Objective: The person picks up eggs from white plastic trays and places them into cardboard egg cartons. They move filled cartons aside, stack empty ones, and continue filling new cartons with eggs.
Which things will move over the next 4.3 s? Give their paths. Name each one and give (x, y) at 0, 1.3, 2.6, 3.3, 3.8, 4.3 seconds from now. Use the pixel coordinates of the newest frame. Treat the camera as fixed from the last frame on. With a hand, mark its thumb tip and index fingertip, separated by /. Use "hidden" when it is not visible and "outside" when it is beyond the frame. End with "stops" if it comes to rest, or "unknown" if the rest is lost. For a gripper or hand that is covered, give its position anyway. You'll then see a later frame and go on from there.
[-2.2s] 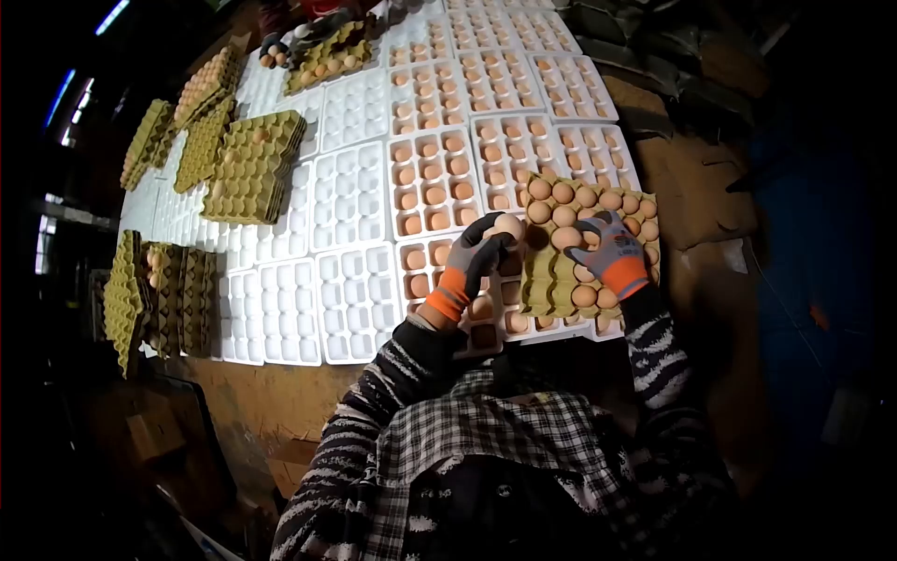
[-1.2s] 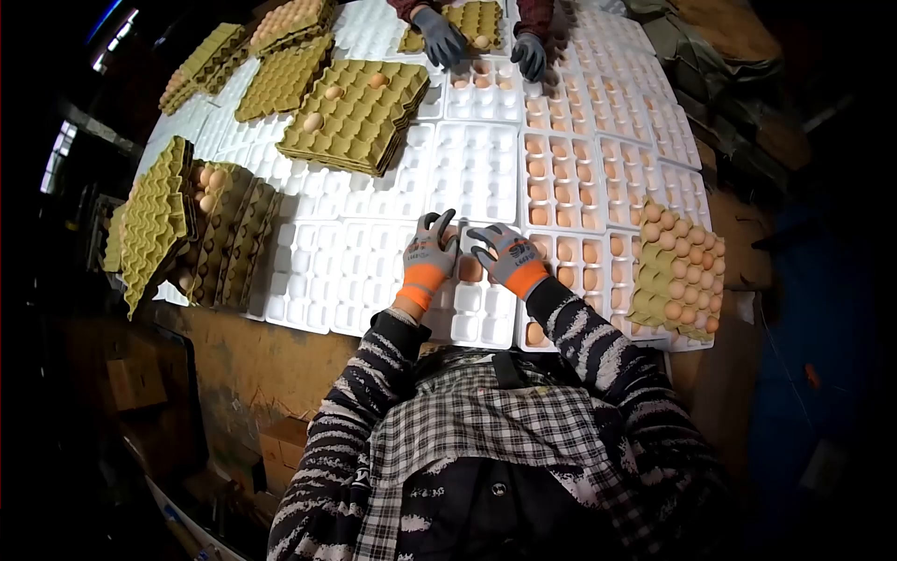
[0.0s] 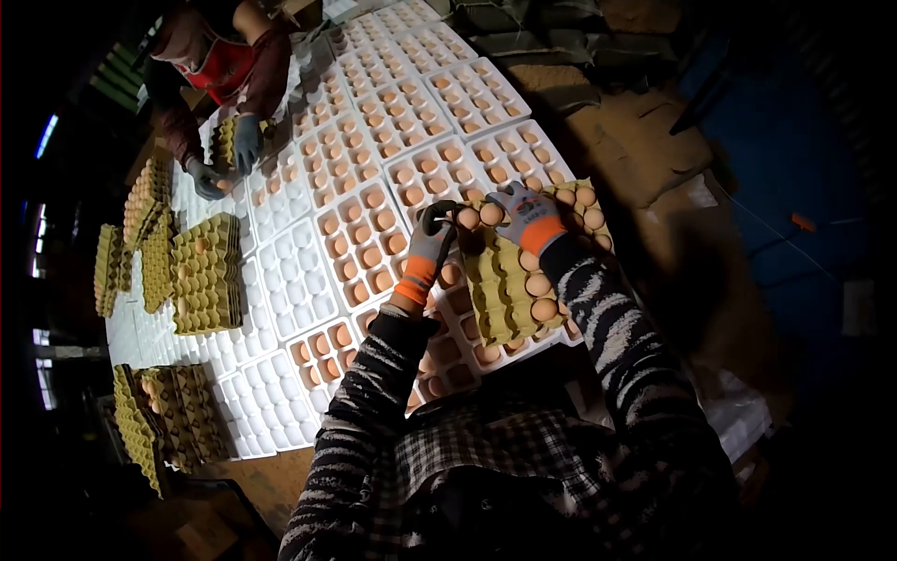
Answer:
green cardboard egg tray: (530, 269) (530, 269) (510, 265) (518, 266) (406, 275) (403, 272)
handful of brown eggs: (455, 219) (382, 303) (288, 305) stops
handful of brown eggs: (492, 213) (406, 263) (315, 292) stops
handful of brown eggs: hidden hidden hidden hidden (406, 314) (376, 318)
left hand: (458, 225)/(455, 208) (374, 314)/(376, 292) (332, 301)/(325, 277) (448, 312)/(431, 277) (356, 318)/(322, 298) (381, 328)/(371, 305)
right hand: (500, 220)/(495, 200) (413, 276)/(403, 247) (479, 226)/(478, 196) (597, 255)/(596, 246) (477, 251)/(482, 228) (445, 301)/(434, 280)

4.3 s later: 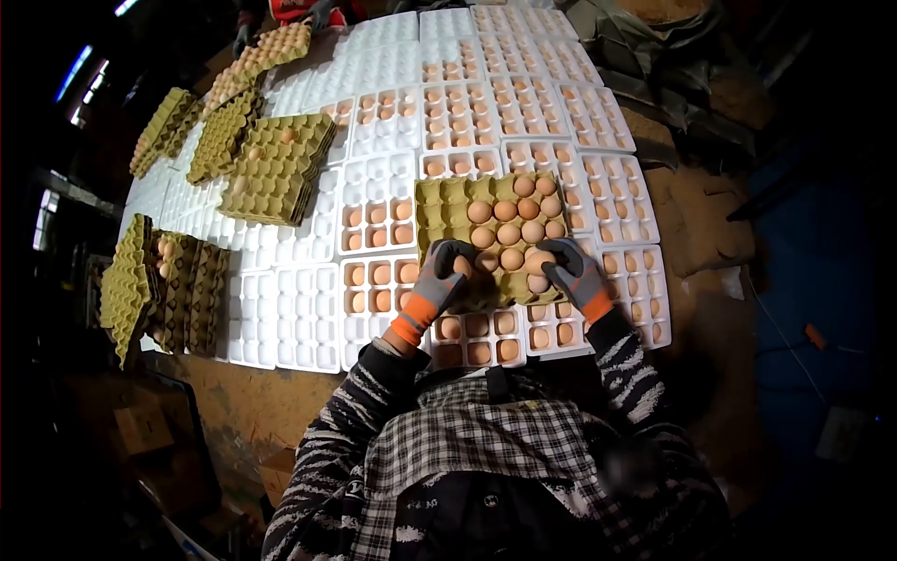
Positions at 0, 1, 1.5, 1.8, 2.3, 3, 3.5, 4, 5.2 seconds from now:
handful of brown eggs: (464, 264) (399, 259) (345, 328) (356, 340) (354, 330) hidden hidden hidden hidden
handful of brown eggs: (541, 262) (489, 260) (395, 310) (383, 330) (401, 338) hidden hidden hidden hidden
handful of brown eggs: hidden hidden hidden hidden hidden (539, 257) (532, 238) (523, 223) (280, 342)
handful of brown eggs: hidden hidden hidden hidden (532, 281) (588, 265) (585, 230) (576, 250) (314, 347)
left hand: (466, 274)/(465, 250) (396, 265)/(392, 245) (350, 341)/(339, 317) (358, 369)/(361, 345) (386, 362)/(397, 335) (550, 295)/(547, 269) (533, 255)/(526, 230) (525, 244)/(525, 212) (283, 331)/(278, 300)
right hand: (543, 269)/(540, 247) (491, 275)/(489, 244) (394, 335)/(377, 322) (380, 351)/(371, 331) (504, 307)/(503, 283) (571, 268)/(577, 243) (576, 238)/(573, 208) (580, 258)/(570, 237) (313, 338)/(304, 324)

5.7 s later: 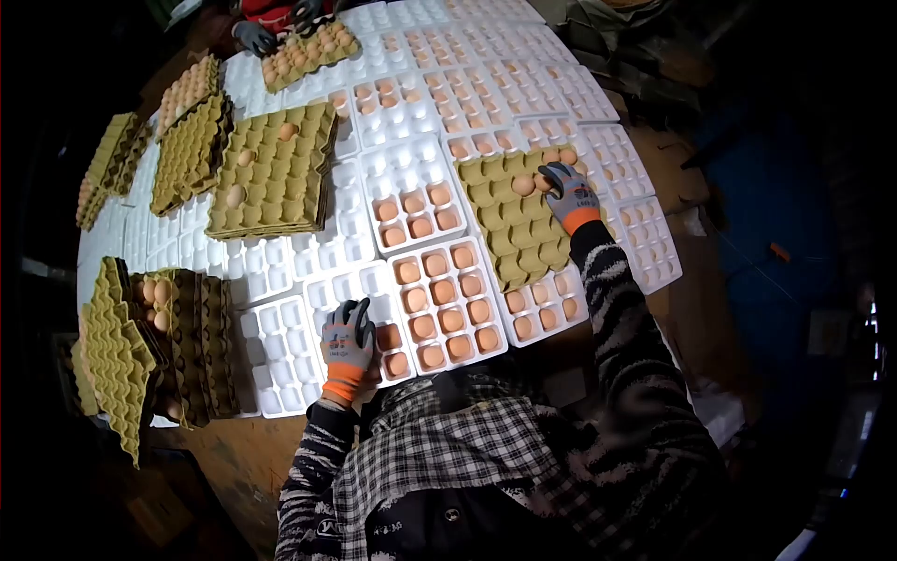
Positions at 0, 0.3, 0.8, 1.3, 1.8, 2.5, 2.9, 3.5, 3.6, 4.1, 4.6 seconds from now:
green cardboard egg tray: (521, 213) (521, 213) (521, 213) (521, 213) (521, 213) (521, 213) (521, 213) (534, 188) (487, 153) (71, 407) (89, 367)
empty green cardboard egg tray: (116, 353) (116, 353) (116, 353) (116, 353) (116, 353) (116, 353) (116, 353) (116, 353) (116, 353) (144, 407) (129, 326)
handful of brown eggs: (524, 182) (524, 182) (529, 166) (555, 137) (546, 139) (322, 325) (329, 310) hidden hidden hidden hidden
handful of brown eggs: (549, 177) (566, 165) (596, 161) (603, 164) (600, 195) (354, 308) (370, 303) hidden hidden hidden hidden
left hand: (367, 329)/(366, 299) (475, 234)/(480, 204) (531, 171)/(529, 154) (563, 139)/(552, 128) (552, 146)/(541, 129) (323, 334)/(314, 308) (322, 285)/(314, 257) (354, 289)/(346, 260) (338, 302)/(326, 271) (285, 425)/(266, 407) (275, 430)/(262, 414)
right hand: (548, 193)/(542, 170) (561, 180)/(559, 158) (587, 175)/(585, 152) (598, 172)/(592, 163) (615, 185)/(588, 183) (360, 330)/(345, 314) (357, 297)/(346, 277) (501, 227)/(493, 192) (469, 222)/(445, 186) (127, 422)/(106, 433) (143, 381)/(122, 401)

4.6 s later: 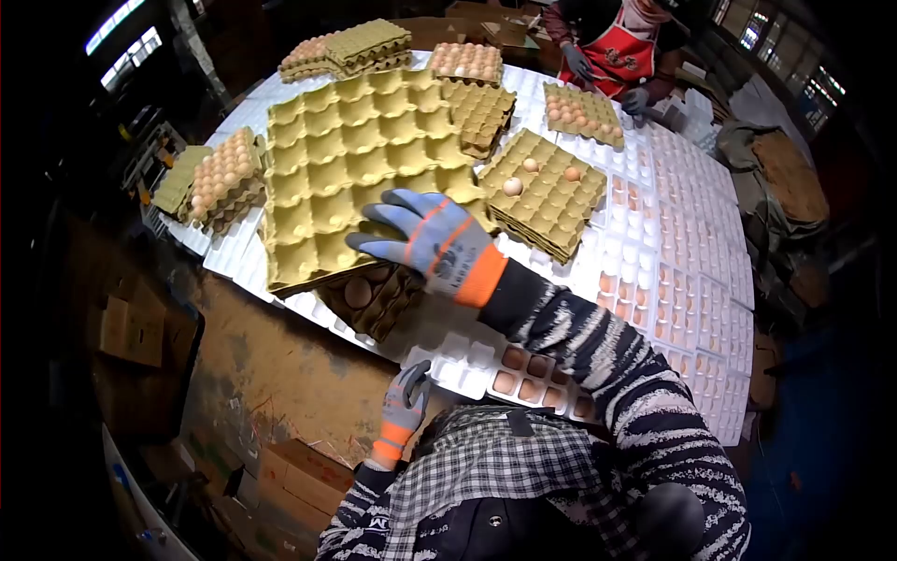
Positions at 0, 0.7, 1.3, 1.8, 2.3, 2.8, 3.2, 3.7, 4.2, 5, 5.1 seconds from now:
green cardboard egg tray: (367, 175) (722, 311) stops
empty green cardboard egg tray: (367, 189) (719, 317) hidden hidden hidden hidden hidden hidden hidden hidden hidden
handful of brown eggs: hidden (355, 279) (352, 286) (333, 273) (305, 256) (290, 316) (417, 380) (429, 362) (421, 346) stops
handful of brown eggs: hidden (382, 259) (376, 265) (356, 245) (355, 244) (330, 221) (471, 360) (474, 364) (464, 354) stops
handful of brown eggs: hidden hidden hidden hidden hidden hidden hidden hidden (373, 234) (366, 226) (351, 222)
handful of brown eggs: hidden hidden hidden hidden hidden hidden hidden hidden (407, 216) (395, 200) (399, 171)
left hand: (428, 384)/(428, 364) (490, 371)/(492, 344) (368, 307)/(343, 278) (345, 288)/(325, 261) (316, 275)/(302, 247) (267, 307)/(291, 290) (431, 394)/(423, 369) (432, 345)/(431, 319) (408, 290)/(399, 257) (385, 234)/(360, 218) (370, 226)/(350, 214)
right hand: (405, 250)/(355, 240) (696, 339)/(706, 312) (403, 275)/(376, 258) (361, 268)/(349, 252) (359, 255)/(342, 237) (342, 238)/(329, 226) (479, 379)/(467, 356) (473, 356)/(463, 340) (444, 253)/(428, 235) (406, 210)/(387, 194) (402, 178)/(390, 155)

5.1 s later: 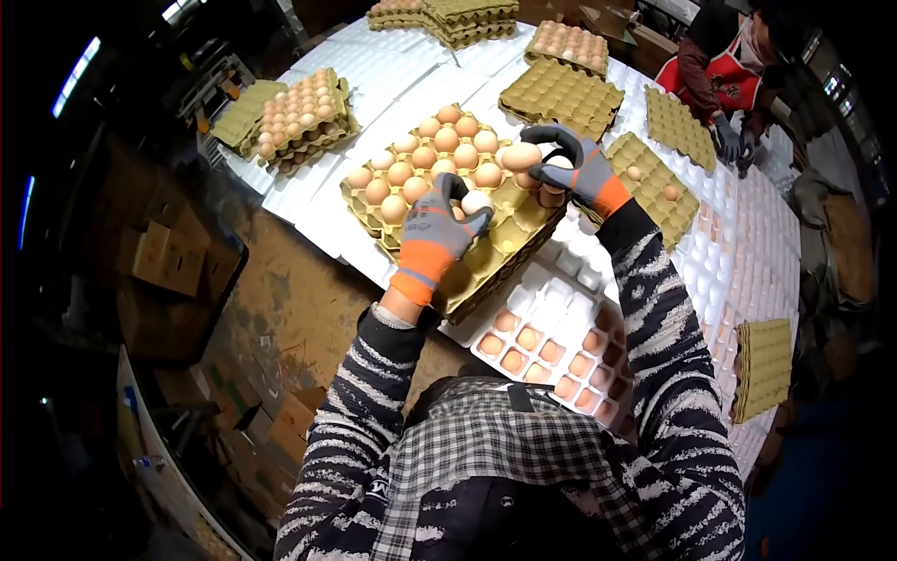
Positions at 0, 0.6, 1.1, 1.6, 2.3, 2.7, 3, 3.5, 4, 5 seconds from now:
handful of brown eggs: (471, 205) (445, 182) (545, 308) (534, 302) hidden hidden hidden (558, 286) hidden hidden
handful of brown eggs: (535, 161) (564, 197) (585, 314) (563, 304) hidden hidden hidden (587, 307) hidden hidden
handful of brown eggs: hidden hidden hidden (383, 200) (388, 209) (411, 192) (424, 170) (426, 169) (609, 281) (636, 276)
handful of brown eggs: hidden hidden hidden (535, 193) (570, 166) (548, 154) (506, 155) (663, 252) (648, 310) (669, 297)
left hand: (487, 212)/(463, 192) (459, 202)/(444, 171) (541, 322)/(545, 302) (545, 290)/(551, 268) (402, 209)/(387, 186) (421, 198)/(402, 179) (432, 173)/(429, 150) (445, 180)/(430, 158) (623, 307)/(626, 276) (644, 276)/(637, 264)
right hand: (536, 170)/(525, 139) (563, 221)/(558, 182) (580, 329)/(578, 306) (557, 296)/(553, 278) (573, 160)/(567, 146) (535, 157)/(536, 141) (516, 158)/(500, 144) (664, 248)/(662, 234) (643, 315)/(649, 299) (655, 291)/(668, 273)

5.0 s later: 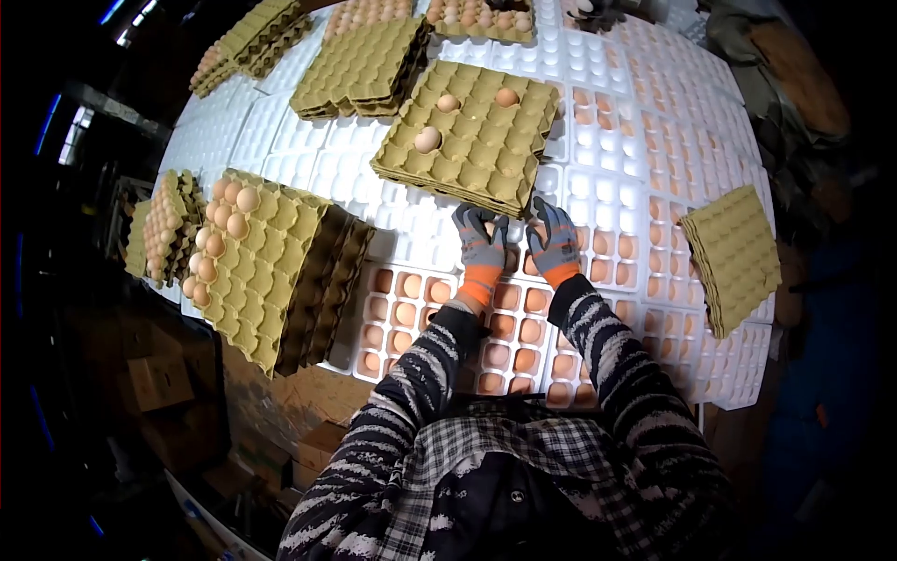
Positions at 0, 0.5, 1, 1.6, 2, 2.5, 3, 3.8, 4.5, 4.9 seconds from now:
handful of brown eggs: (535, 241) (500, 260) hidden hidden hidden hidden hidden hidden hidden hidden
handful of pale and brown eggs: hidden (189, 288) (193, 302) (191, 288) (191, 269) (162, 336) (392, 266) (400, 232) hidden hidden
handful of pale and brown eggs: hidden hidden hidden (201, 268) (188, 237) (259, 216) (441, 245) (435, 241) hidden hidden
pale egg: hidden hidden hidden hidden hidden (247, 199) (247, 199) (247, 199) (247, 199) (232, 160)
brown egg: hidden hidden hidden hidden hidden (237, 225) (237, 225) (237, 225) (216, 224) (203, 223)
left hand: (503, 223)/(487, 213) (465, 284)/(473, 276) (205, 308)/(184, 295) (194, 295)/(184, 282) (186, 281)/(179, 265) (166, 345)/(159, 321) (401, 282)/(391, 253) (414, 227)/(412, 194) (235, 252)/(219, 230) (201, 226)/(203, 210)
right hand: (530, 231)/(538, 203) (541, 226)/(547, 196) (240, 267)/(211, 257) (206, 272)/(196, 255) (196, 242)/(183, 232) (249, 224)/(254, 190) (434, 255)/(431, 227) (441, 226)/(438, 199) (254, 202)/(236, 188) (228, 182)/(219, 160)

